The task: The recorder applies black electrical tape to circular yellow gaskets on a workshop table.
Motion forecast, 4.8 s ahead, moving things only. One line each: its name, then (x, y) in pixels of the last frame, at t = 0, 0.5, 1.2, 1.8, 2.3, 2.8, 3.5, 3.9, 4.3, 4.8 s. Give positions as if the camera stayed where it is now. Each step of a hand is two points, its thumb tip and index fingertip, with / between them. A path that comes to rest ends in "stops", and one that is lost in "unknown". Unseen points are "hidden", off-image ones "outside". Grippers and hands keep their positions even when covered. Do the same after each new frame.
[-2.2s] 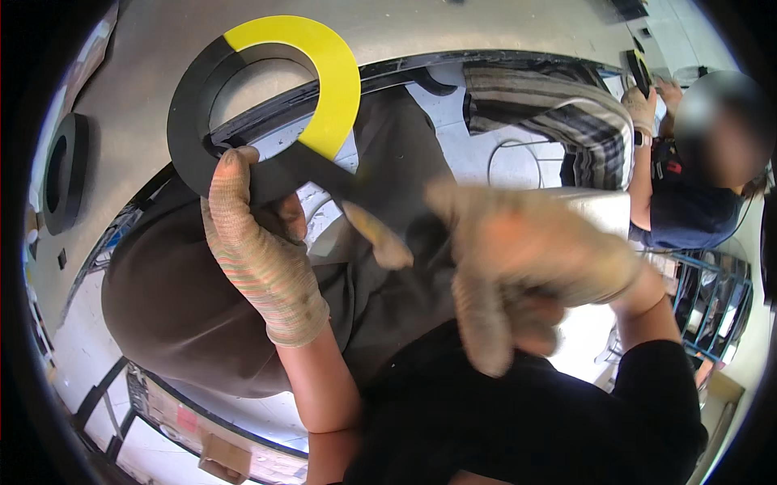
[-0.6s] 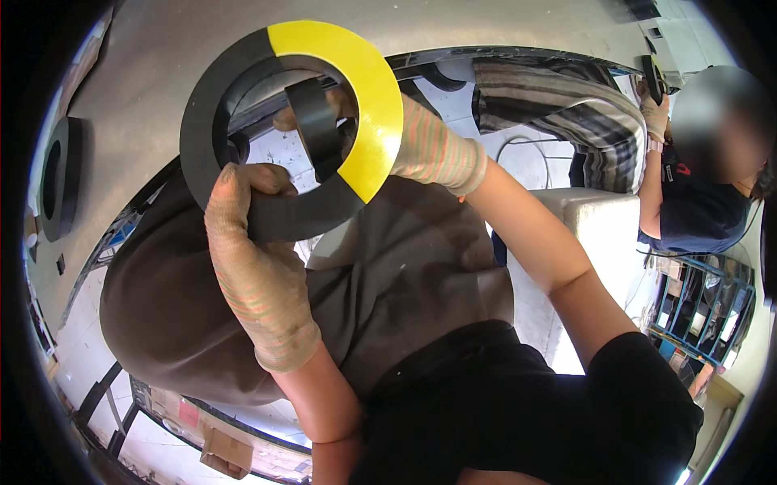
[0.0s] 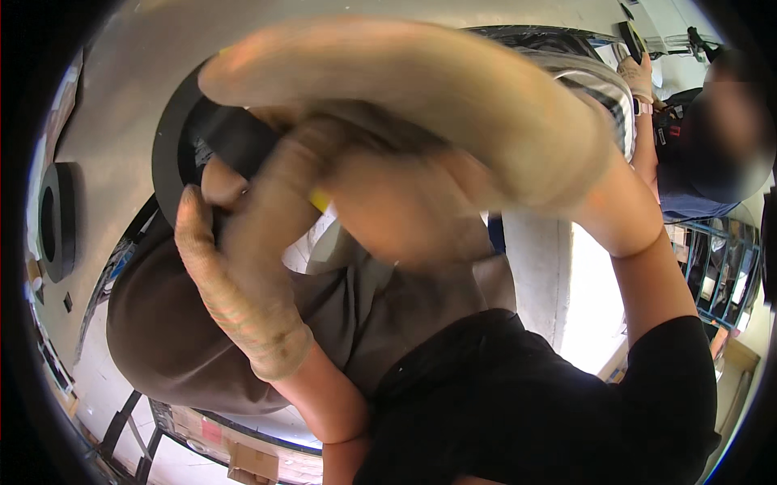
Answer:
black-taped ring with yellow gasket: (237, 139) (254, 139) (259, 145) (381, 230) (396, 238) (392, 214) (385, 245) (378, 217) (404, 227) (434, 218)
black electrical tape roll: (237, 136) (279, 132) (253, 141) (376, 202) (405, 244) (463, 267) (389, 249) (534, 315) (405, 216) (460, 197)
left hand: (174, 214)/(211, 200) (166, 214)/(205, 178) (221, 216)/(249, 167) (340, 292)/(370, 278) (341, 304)/(366, 282) (322, 282)/(362, 269) (322, 304)/(337, 279) (305, 278)/(350, 276) (305, 296)/(348, 275) (409, 320)/(407, 226)
right hand: (357, 244)/(248, 161) (286, 182)/(249, 155) (350, 155)/(325, 132) (391, 244)/(364, 211) (572, 227)/(486, 214) (466, 300)/(437, 270) (543, 214)/(490, 217) (533, 337)/(499, 324) (430, 262)/(381, 223) (538, 254)/(414, 189)

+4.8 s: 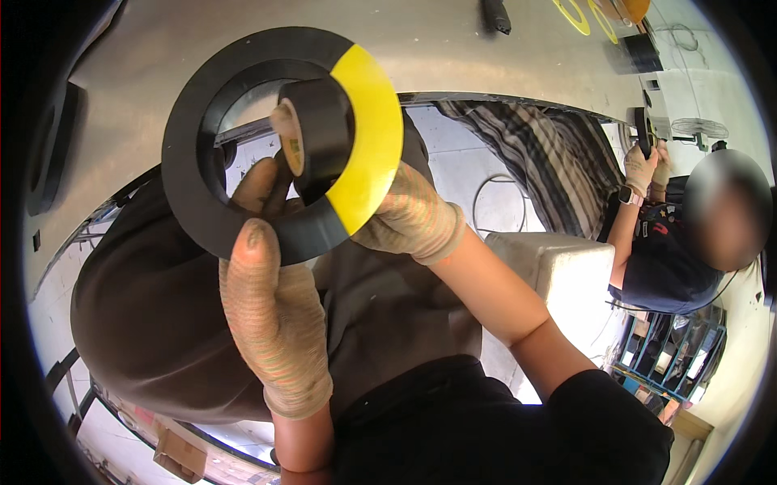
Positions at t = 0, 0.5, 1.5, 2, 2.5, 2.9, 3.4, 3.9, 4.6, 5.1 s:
black-taped ring with yellow gasket: (282, 145) (278, 147) (263, 162) (272, 159) (273, 128) (267, 138) (255, 151) (259, 141) (288, 163) (254, 156)
black electrical tape roll: (313, 129) (307, 137) (264, 164) (286, 194) (297, 154) (275, 134) (260, 158) (369, 269) (315, 150) (439, 296)
left hand: (220, 234)/(266, 159) (211, 207)/(259, 168) (208, 216)/(242, 210) (204, 216)/(247, 197) (199, 162)/(243, 178) (193, 178)/(245, 196) (188, 207)/(241, 211) (186, 189)/(237, 200) (206, 199)/(249, 215) (166, 188)/(218, 219)
right hand: (387, 199)/(289, 131) (480, 166)/(399, 156) (287, 213)/(254, 161) (371, 199)/(317, 188) (310, 211)/(294, 185) (295, 193)/(258, 132) (330, 166)/(288, 180) (370, 292)/(365, 280) (459, 152)/(388, 151) (459, 351)/(404, 292)

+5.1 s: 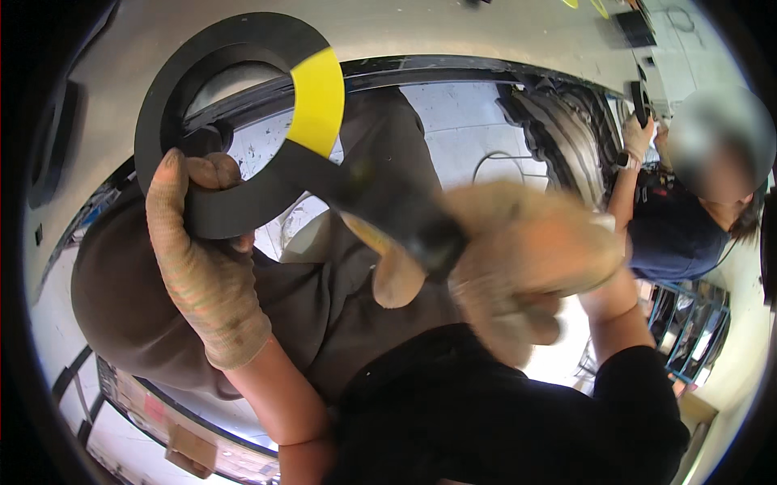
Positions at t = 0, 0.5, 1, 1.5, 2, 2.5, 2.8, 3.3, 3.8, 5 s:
black-taped ring with yellow gasket: (240, 125) (282, 122) (261, 111) (241, 108) (233, 106) (252, 122) (252, 121) (248, 110) (260, 123) (272, 129)
black electrical tape roll: (407, 230) (306, 110) (271, 100) (262, 100) (344, 249) (265, 122) (258, 127) (340, 219) (269, 125) (291, 122)
left hand: (164, 157)/(210, 183) (201, 186)/(253, 143) (207, 203)/(240, 130) (187, 177)/(234, 128) (216, 160)/(219, 138) (227, 193)/(237, 165) (223, 190)/(239, 162) (221, 181)/(223, 157) (220, 183)/(247, 171) (214, 172)/(252, 175)
right hand: (426, 283)/(375, 232) (313, 146)/(270, 110) (301, 154)/(270, 103) (437, 109)/(357, 110) (396, 309)/(336, 275) (281, 154)/(251, 118) (431, 89)/(368, 123) (342, 247)/(327, 233) (350, 130)/(294, 112) (404, 112)/(354, 121)

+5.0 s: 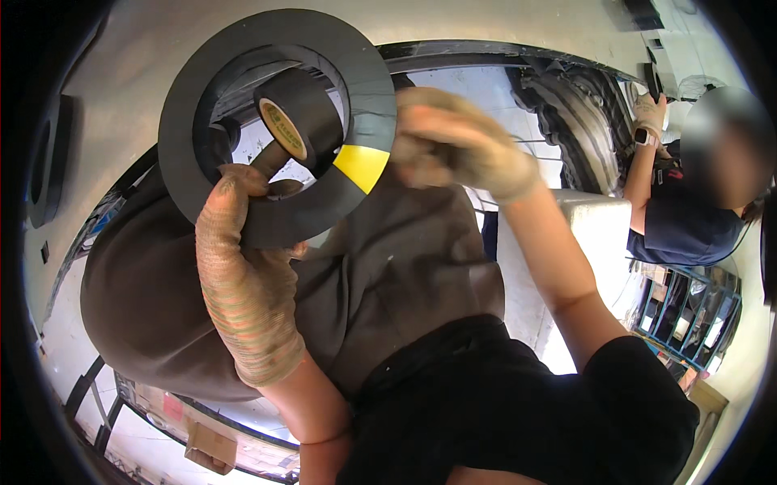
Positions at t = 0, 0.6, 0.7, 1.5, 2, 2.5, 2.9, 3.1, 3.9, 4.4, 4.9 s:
black-taped ring with yellow gasket: (277, 127) (258, 116) (271, 134) (271, 122) (259, 119) (273, 129) (250, 145) (255, 134) (259, 140) (258, 140) (213, 108)
black electrical tape roll: (297, 118) (397, 241) (314, 150) (288, 107) (389, 213) (287, 115) (271, 137) (273, 143) (277, 156) (267, 147) (370, 148)
left hand: (215, 181)/(259, 179) (187, 175)/(228, 182) (193, 179)/(234, 187) (214, 201)/(244, 162) (187, 181)/(222, 170) (224, 213)/(254, 161) (191, 207)/(221, 178) (177, 192)/(202, 157) (185, 175)/(220, 187) (176, 183)/(222, 185) (146, 138)/(192, 169)
right hand: (422, 101)/(367, 112) (402, 272)/(377, 264) (340, 209)/(312, 184) (454, 93)/(407, 101) (392, 247)/(377, 229) (333, 145)/(276, 122) (386, 106)/(332, 137) (338, 117)/(254, 90) (317, 202)/(286, 174) (407, 143)/(351, 143) (438, 168)/(397, 219)

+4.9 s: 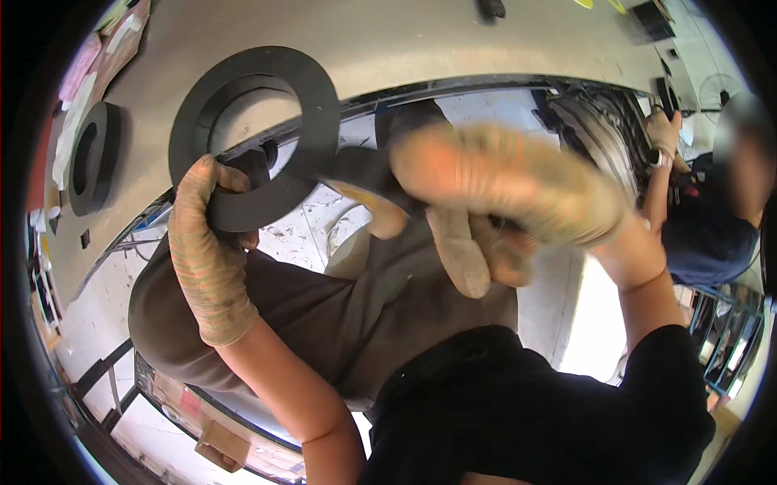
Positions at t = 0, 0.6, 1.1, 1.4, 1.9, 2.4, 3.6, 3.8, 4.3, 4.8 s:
black-taped ring with yellow gasket: (254, 137) (278, 89) (272, 38) (268, 53) (287, 82) (295, 89) (289, 94) stops
black electrical tape roll: (370, 179) (355, 175) (359, 114) (366, 124) (361, 161) (364, 163) (325, 169) (324, 165) (412, 219) (448, 130)
black-handled knife: (490, 8) (490, 8) (490, 8) outside (310, 79) (304, 74) (373, 173) (360, 168) (415, 70) outside
left hand: (199, 157)/(237, 184) (247, 177)/(270, 153) (349, 136)/(325, 120) (364, 105)/(335, 95) (370, 157)/(319, 117) (344, 147)/(323, 123) (362, 156)/(321, 132) (363, 154)/(322, 128) (425, 232)/(404, 182) (370, 216)/(351, 167)
right hand: (411, 196)/(396, 234) (349, 192)/(333, 185) (502, 21)/outside outside (319, 97)/(333, 82) (325, 87)/(333, 86) (392, 178)/(399, 199) (385, 169)/(391, 191) (503, 24)/(508, 26) (435, 207)/(439, 157)

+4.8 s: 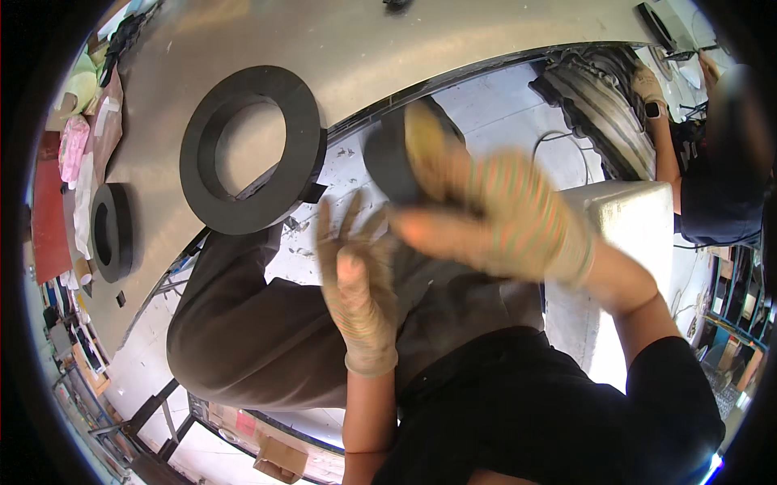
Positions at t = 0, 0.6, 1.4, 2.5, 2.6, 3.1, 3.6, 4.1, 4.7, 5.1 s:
black-taped ring with yellow gasket: (253, 150) (252, 159) (271, 144) (102, 221) stops
black electrical tape roll: (407, 152) (182, 69) (245, 36) (81, 104) outside outside outside outside outside outside
left hand: (351, 253)/(339, 197) (318, 188)/(296, 180) (302, 241)/(289, 216) (51, 219)/(48, 216) (72, 122)/(70, 115) outside outside (264, 103)/(240, 56) (226, 49)/(220, 26) (201, 65)/(189, 30)
right hand: (411, 233)/(401, 183) (235, 115)/(194, 74) (269, 102)/(252, 43) (99, 138)/(97, 97) (167, 39)/outside outside outside outside outside outside

